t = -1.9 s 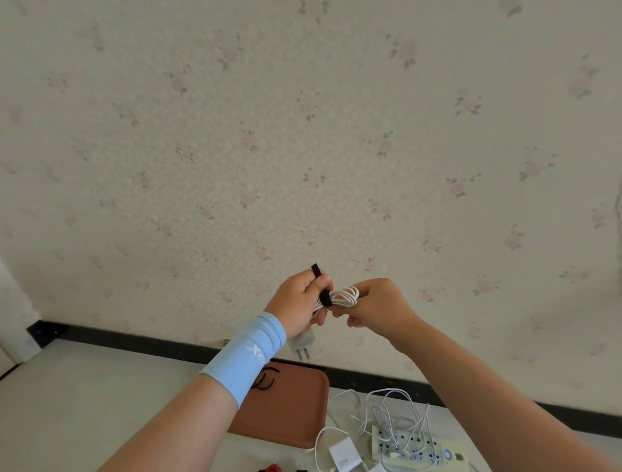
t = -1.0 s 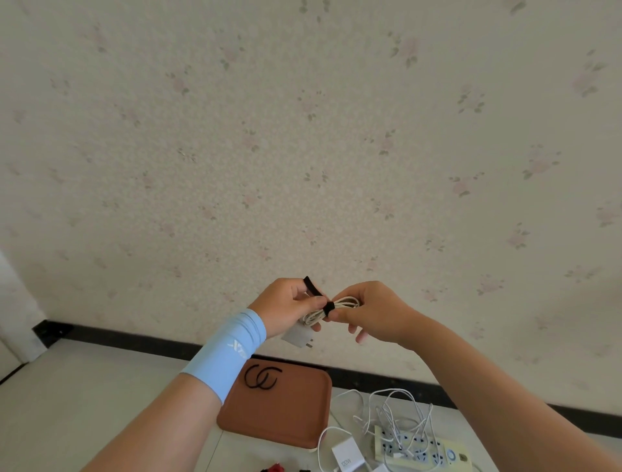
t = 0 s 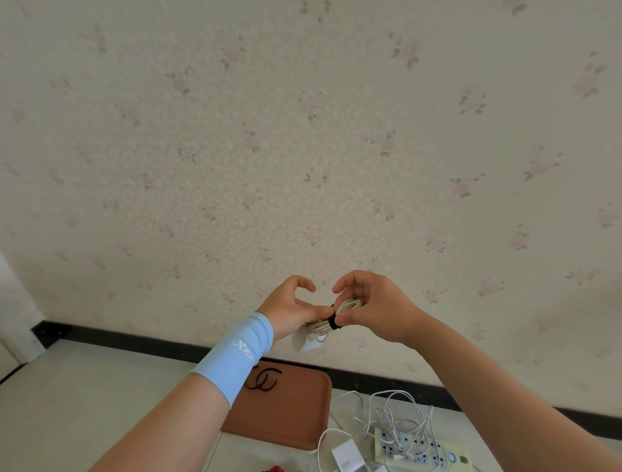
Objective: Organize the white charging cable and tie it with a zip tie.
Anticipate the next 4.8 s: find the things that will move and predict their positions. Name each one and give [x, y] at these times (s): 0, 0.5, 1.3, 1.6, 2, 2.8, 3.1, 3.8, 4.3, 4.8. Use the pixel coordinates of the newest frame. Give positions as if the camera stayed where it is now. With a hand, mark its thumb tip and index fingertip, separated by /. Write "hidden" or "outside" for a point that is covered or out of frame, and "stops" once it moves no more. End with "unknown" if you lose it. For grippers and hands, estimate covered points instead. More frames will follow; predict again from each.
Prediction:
white charger with coiled cable and black tie: [325, 326] [323, 334] [323, 333] [323, 334] [320, 332] [313, 312] [300, 352] [282, 468] [288, 467] [288, 467]
left hand: [334, 309]/[321, 292] [338, 320]/[342, 325] [331, 312]/[341, 326] [333, 317]/[337, 329] [337, 314]/[335, 295] [310, 307]/[305, 289] [289, 356]/[286, 339] [257, 467]/[266, 463] [298, 438]/[296, 442] [357, 469]/[363, 452]
right hand: [337, 323]/[336, 294] [336, 307]/[338, 295] [336, 316]/[333, 311] [336, 319]/[329, 318] [334, 305]/[329, 310] [325, 339]/[327, 314] [324, 362]/[326, 341] [302, 470]/[297, 452] [319, 459]/[306, 455] outside/[379, 461]

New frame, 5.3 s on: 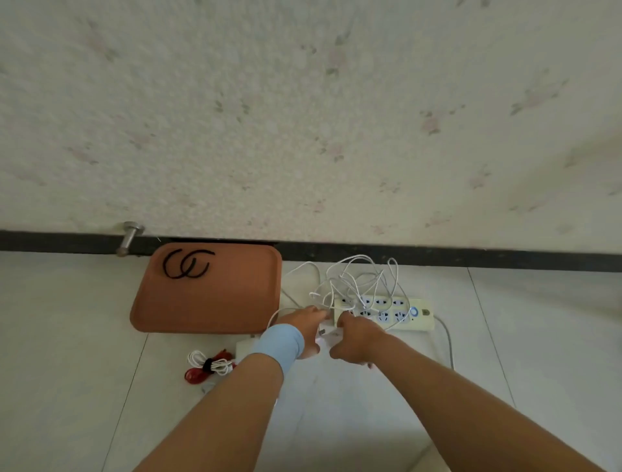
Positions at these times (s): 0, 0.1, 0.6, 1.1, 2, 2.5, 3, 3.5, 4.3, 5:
large white charger with long cable: [332, 339] [336, 330] [338, 247] [290, 41] [288, 48] [322, 93] [351, 6] [378, 117] [369, 103] [385, 102]
left hand: [316, 346]/[327, 314] [321, 343]/[332, 306] [345, 286]/[342, 237] [301, 43]/[312, 100] [303, 76]/[262, 8] [322, 69]/[258, 58] outside/[307, 3] outside unknown
right hand: [337, 352]/[341, 327] [340, 345]/[340, 318] [333, 255]/[341, 250] [323, 245]/[305, 193] [380, 97]/[330, 44] [279, 108]/[263, 36] outside/[308, 43] [328, 127]/[309, 106] [326, 117]/[286, 77] [341, 102]/[304, 78]

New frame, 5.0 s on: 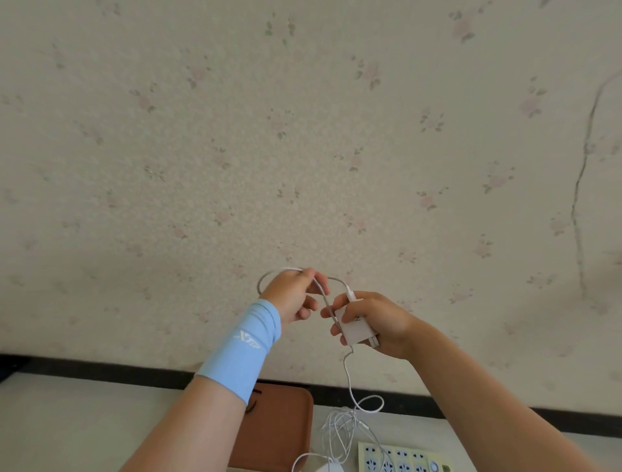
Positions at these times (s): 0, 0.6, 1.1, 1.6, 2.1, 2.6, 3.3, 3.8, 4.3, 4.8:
large white charger with long cable: [356, 324] [355, 327] [354, 325] [357, 356] [356, 302] [355, 350] [348, 332] [353, 353] [353, 323] [352, 341]
left hand: [312, 273]/[325, 284] [265, 255]/[298, 279] [321, 277]/[331, 287] [256, 253]/[269, 261] [348, 325]/[348, 339] [263, 252]/[267, 257] [306, 285]/[314, 295] [235, 265]/[245, 262] [317, 287]/[319, 293] [255, 263]/[262, 268]
right hand: [343, 321]/[331, 313] [339, 317]/[320, 316] [334, 310]/[323, 308] [328, 346]/[317, 351] [342, 279]/[326, 278] [331, 341]/[313, 345] [321, 314]/[308, 323] [327, 345]/[319, 350] [327, 303]/[310, 312] [328, 329]/[314, 333]

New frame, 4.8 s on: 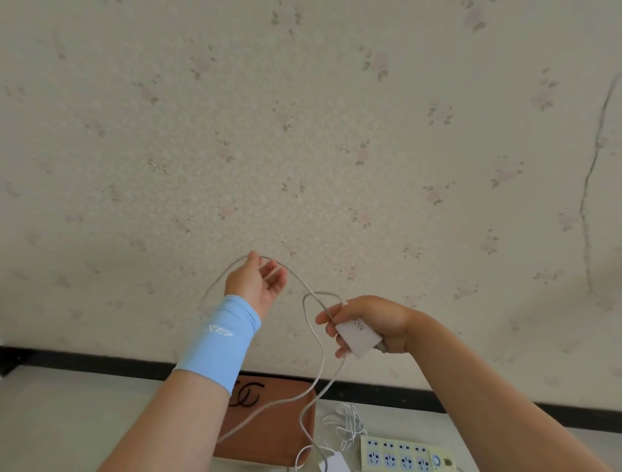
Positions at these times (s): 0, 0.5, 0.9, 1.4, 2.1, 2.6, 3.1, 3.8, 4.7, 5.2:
large white charger with long cable: [358, 336] [361, 295] [356, 323] [354, 336] [353, 317] [350, 352] [363, 363] [362, 338] [357, 364] [380, 358]
left hand: [260, 257]/[267, 262] [337, 307]/[345, 322] [300, 267]/[308, 265] [287, 263]/[292, 266] [321, 304]/[326, 300] [290, 280]/[290, 277] [247, 286]/[255, 290] [315, 312]/[324, 303] [320, 298]/[309, 318] [322, 308]/[307, 327]
right hand: [333, 324]/[319, 328] [348, 273]/[331, 272] [334, 305]/[310, 301] [329, 325]/[317, 321] [334, 299]/[324, 302] [324, 342]/[308, 349] [338, 356]/[323, 364] [343, 325]/[317, 325] [325, 327]/[321, 349] [353, 320]/[353, 327]

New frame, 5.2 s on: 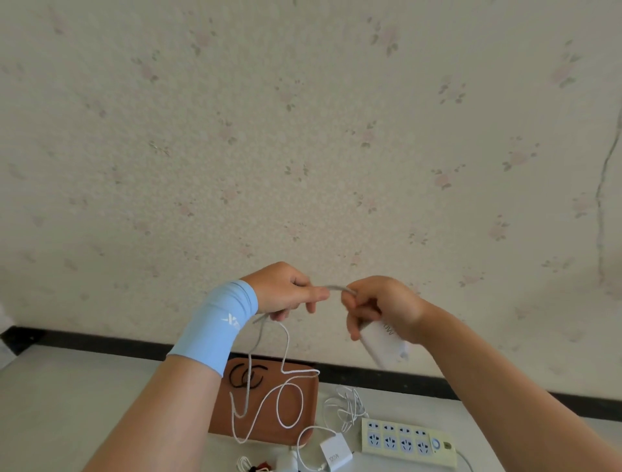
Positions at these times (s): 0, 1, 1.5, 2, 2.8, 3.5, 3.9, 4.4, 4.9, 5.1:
large white charger with long cable: [383, 343] [394, 380] [397, 364] [403, 363] [390, 355] [383, 358] [383, 334] [381, 360] [391, 360] [398, 361]
left hand: [325, 292]/[309, 310] [309, 257]/[304, 277] [302, 265]/[308, 251] [340, 275]/[307, 290] [345, 276]/[354, 288] [284, 239]/[306, 251] [352, 290]/[353, 316] [298, 258]/[303, 259] [300, 258]/[308, 278] [296, 274]/[281, 293]
right hand: [356, 304]/[356, 311] [326, 374]/[330, 383] [335, 322]/[337, 345] [336, 329]/[344, 345] [334, 296]/[323, 316] [329, 314]/[327, 329] [347, 276]/[340, 289] [309, 311]/[315, 330] [326, 315]/[339, 347] [338, 325]/[333, 338]

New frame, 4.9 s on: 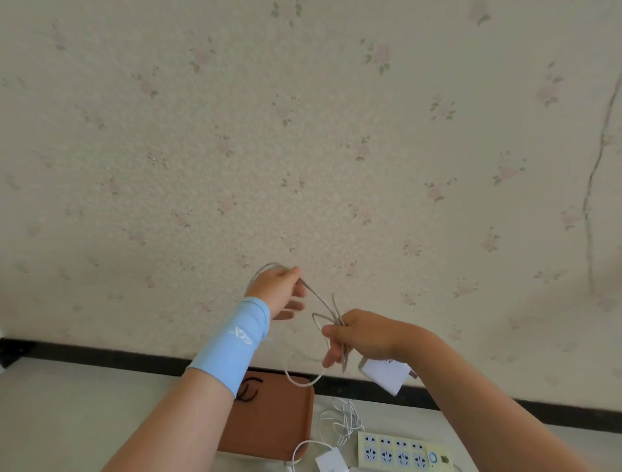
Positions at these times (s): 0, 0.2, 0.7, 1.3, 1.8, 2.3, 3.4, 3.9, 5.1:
large white charger with long cable: [386, 373] [393, 373] [393, 354] [385, 349] [390, 362] [378, 380] [366, 391] [380, 374] [384, 363]
left hand: [296, 270]/[304, 290] [291, 286]/[276, 305] [332, 302]/[331, 319] [326, 305]/[319, 321] [297, 256]/[302, 272] [301, 242]/[309, 265] [267, 271]/[268, 275] [259, 272]/[267, 269] [324, 304]/[306, 320]
right hand: [322, 327]/[334, 359] [333, 337]/[328, 350] [349, 320]/[345, 327] [350, 303]/[350, 311] [322, 287]/[323, 329] [310, 335]/[318, 350] [288, 369]/[300, 370] [322, 342]/[319, 352] [330, 338]/[332, 344]

